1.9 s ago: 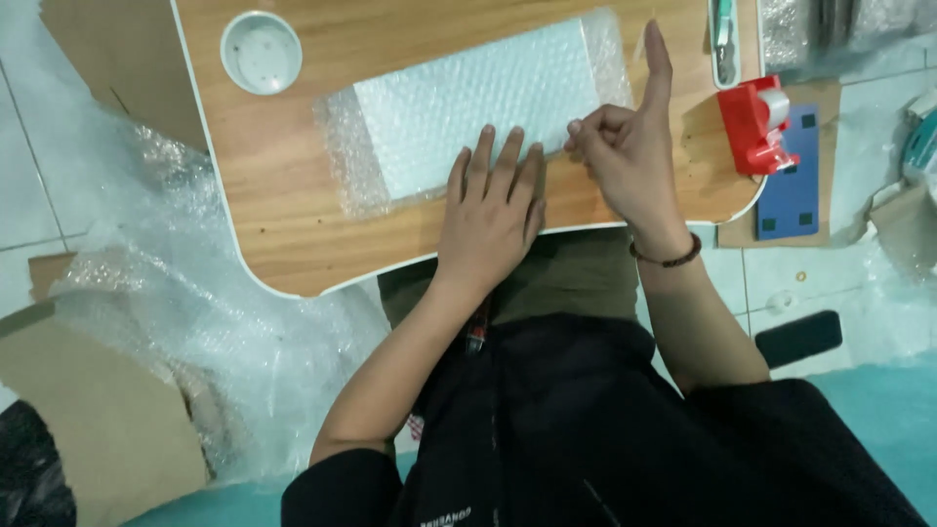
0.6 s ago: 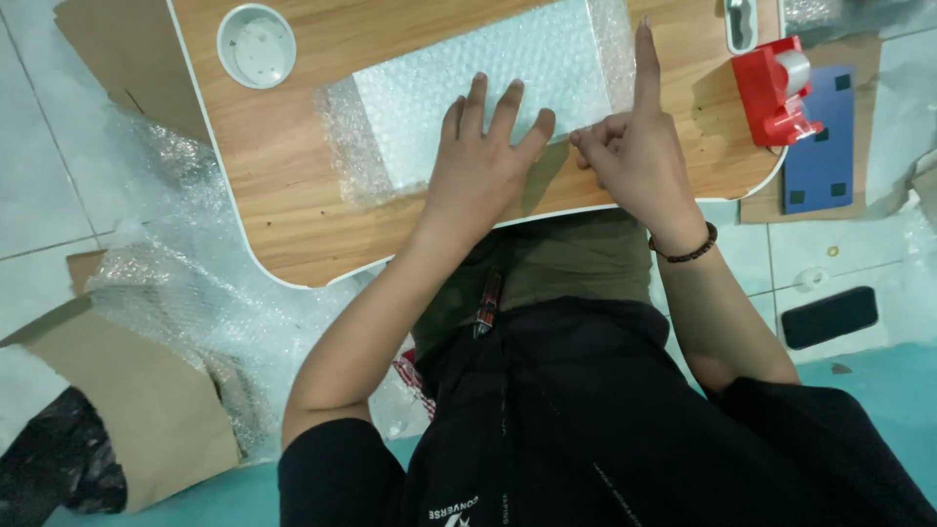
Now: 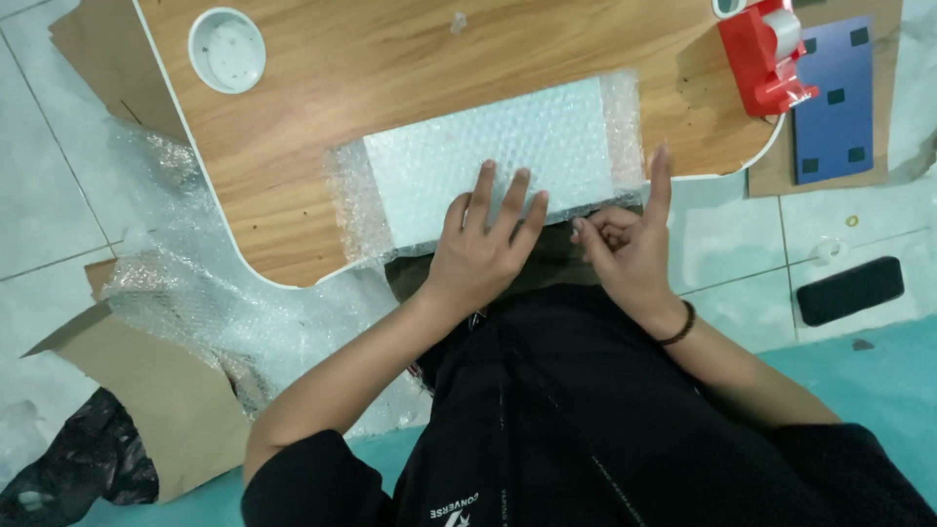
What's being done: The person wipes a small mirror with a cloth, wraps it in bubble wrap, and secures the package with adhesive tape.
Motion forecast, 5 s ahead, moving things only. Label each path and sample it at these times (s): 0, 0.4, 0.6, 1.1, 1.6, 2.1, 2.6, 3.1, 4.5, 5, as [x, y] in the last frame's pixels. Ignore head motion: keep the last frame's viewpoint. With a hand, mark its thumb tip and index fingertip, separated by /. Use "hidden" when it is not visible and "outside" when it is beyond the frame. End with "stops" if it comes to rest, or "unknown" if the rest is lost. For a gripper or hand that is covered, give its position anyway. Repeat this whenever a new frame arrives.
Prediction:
bubble-wrapped rectangular mirror: [488, 164] [497, 161] [510, 169] [513, 162] [481, 160] [483, 136] [490, 140] [487, 147] [496, 145] [508, 145]
left hand: [530, 208]/[545, 188] [539, 200]/[559, 180] [544, 199]/[569, 176] [542, 173]/[561, 128] [525, 175]/[518, 109] [440, 224]/[439, 229] [447, 231]/[452, 233] [444, 234]/[445, 243] [450, 234]/[452, 246] [456, 237]/[457, 250]
right hand: [583, 225]/[664, 156] [586, 215]/[678, 174] [598, 207]/[715, 171] [614, 137]/[725, 82] [589, 125]/[715, 100] [581, 172]/[616, 106] [501, 262]/[495, 256] [481, 239]/[499, 203] [486, 234]/[502, 254] [479, 235]/[490, 236]

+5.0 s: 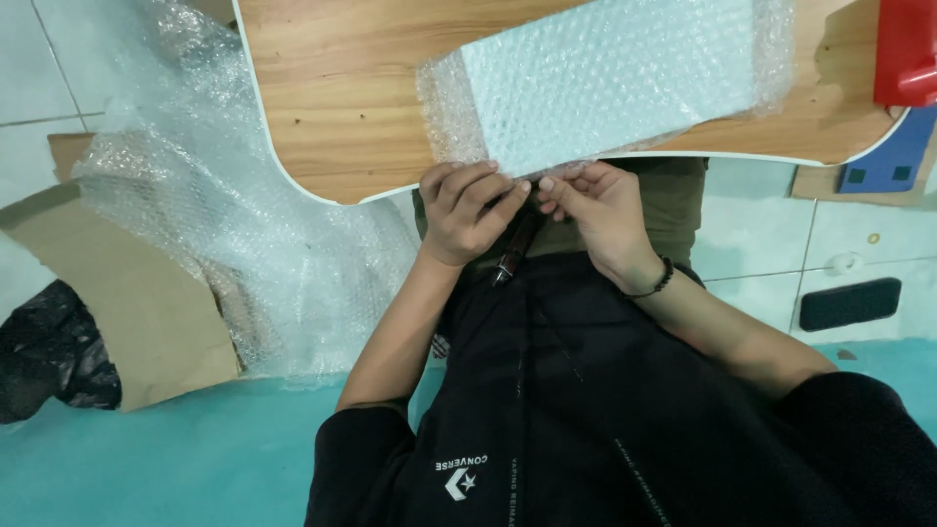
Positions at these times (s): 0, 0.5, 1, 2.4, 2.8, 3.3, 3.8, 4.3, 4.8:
bubble-wrapped rectangular mirror: [608, 81] [610, 82] [602, 78] outside [565, 36] [559, 26] [561, 32] [580, 30] [608, 28]
left hand: [525, 176]/[522, 192] [529, 172]/[528, 180] [544, 183]/[536, 151] [517, 133]/[530, 99] [432, 118]/[441, 62] [430, 143]/[392, 57] [479, 81]/[395, 34] [481, 61]/outside [480, 22]/outside
right hand: [541, 181]/[551, 184] [539, 175]/[543, 178] [538, 192]/[539, 187] [650, 74]/[701, 39] [707, 40]/[700, 20] [710, 112]/[708, 34] [610, 77]/outside [574, 21]/outside outside

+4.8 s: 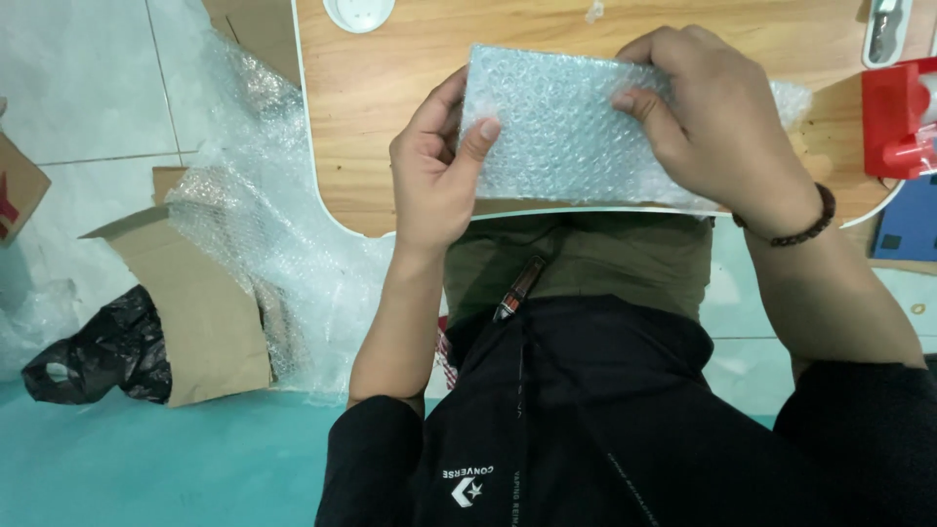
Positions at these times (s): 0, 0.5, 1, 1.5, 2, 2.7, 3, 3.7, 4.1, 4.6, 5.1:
bubble-wrapped rectangular mirror: [608, 132] [536, 82] [614, 108] [588, 96] [576, 87] [583, 90] [585, 86] [585, 91] [590, 87] [580, 87] [580, 85]
left hand: [498, 126]/[477, 70] [417, 134]/[409, 100] [462, 174]/[457, 142] [457, 107]/[443, 62] [462, 84]/[444, 49] [468, 171]/[466, 94] [460, 169]/[467, 90] [473, 166]/[474, 67] [474, 164]/[472, 65] [465, 152]/[470, 46] [482, 118]/[467, 44]
right hand: [624, 94]/[632, 65] [707, 93]/[765, 30] [758, 52]/outside [732, 44]/[720, 19] [696, 52]/[690, 41] [707, 51]/[713, 18] [697, 112]/[699, 33] [685, 147]/[701, 28] [681, 141]/[700, 28] [674, 140]/[693, 23] [676, 132]/[694, 27]

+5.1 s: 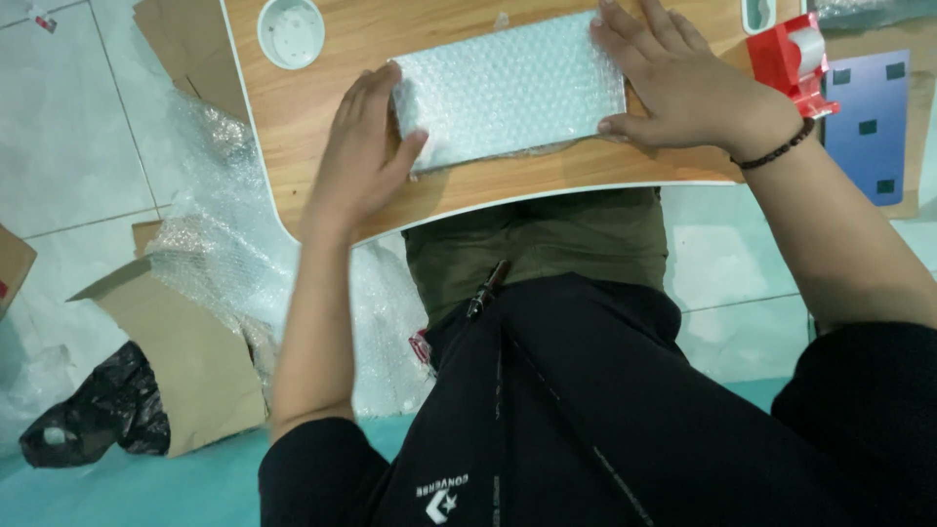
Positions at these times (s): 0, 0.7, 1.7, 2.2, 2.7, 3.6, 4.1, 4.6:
bubble-wrapped rectangular mirror: [509, 92] [510, 86] [517, 84] [521, 85] [546, 45] [548, 39] [553, 26] [553, 26]
left hand: [424, 135]/[398, 71] [512, 87]/[425, 39] [473, 80]/[433, 12] [450, 142]/[411, 105] outside [450, 18]/outside [225, 255]/[259, 258] [319, 287]/[301, 288]
right hand: [607, 122]/[605, 25] [561, 92]/[558, 23] [598, 89]/[575, 26] [623, 93]/[587, 34] [565, 154]/[573, 106] [572, 160]/[586, 109] [567, 231]/[571, 247] [336, 466]/[331, 467]

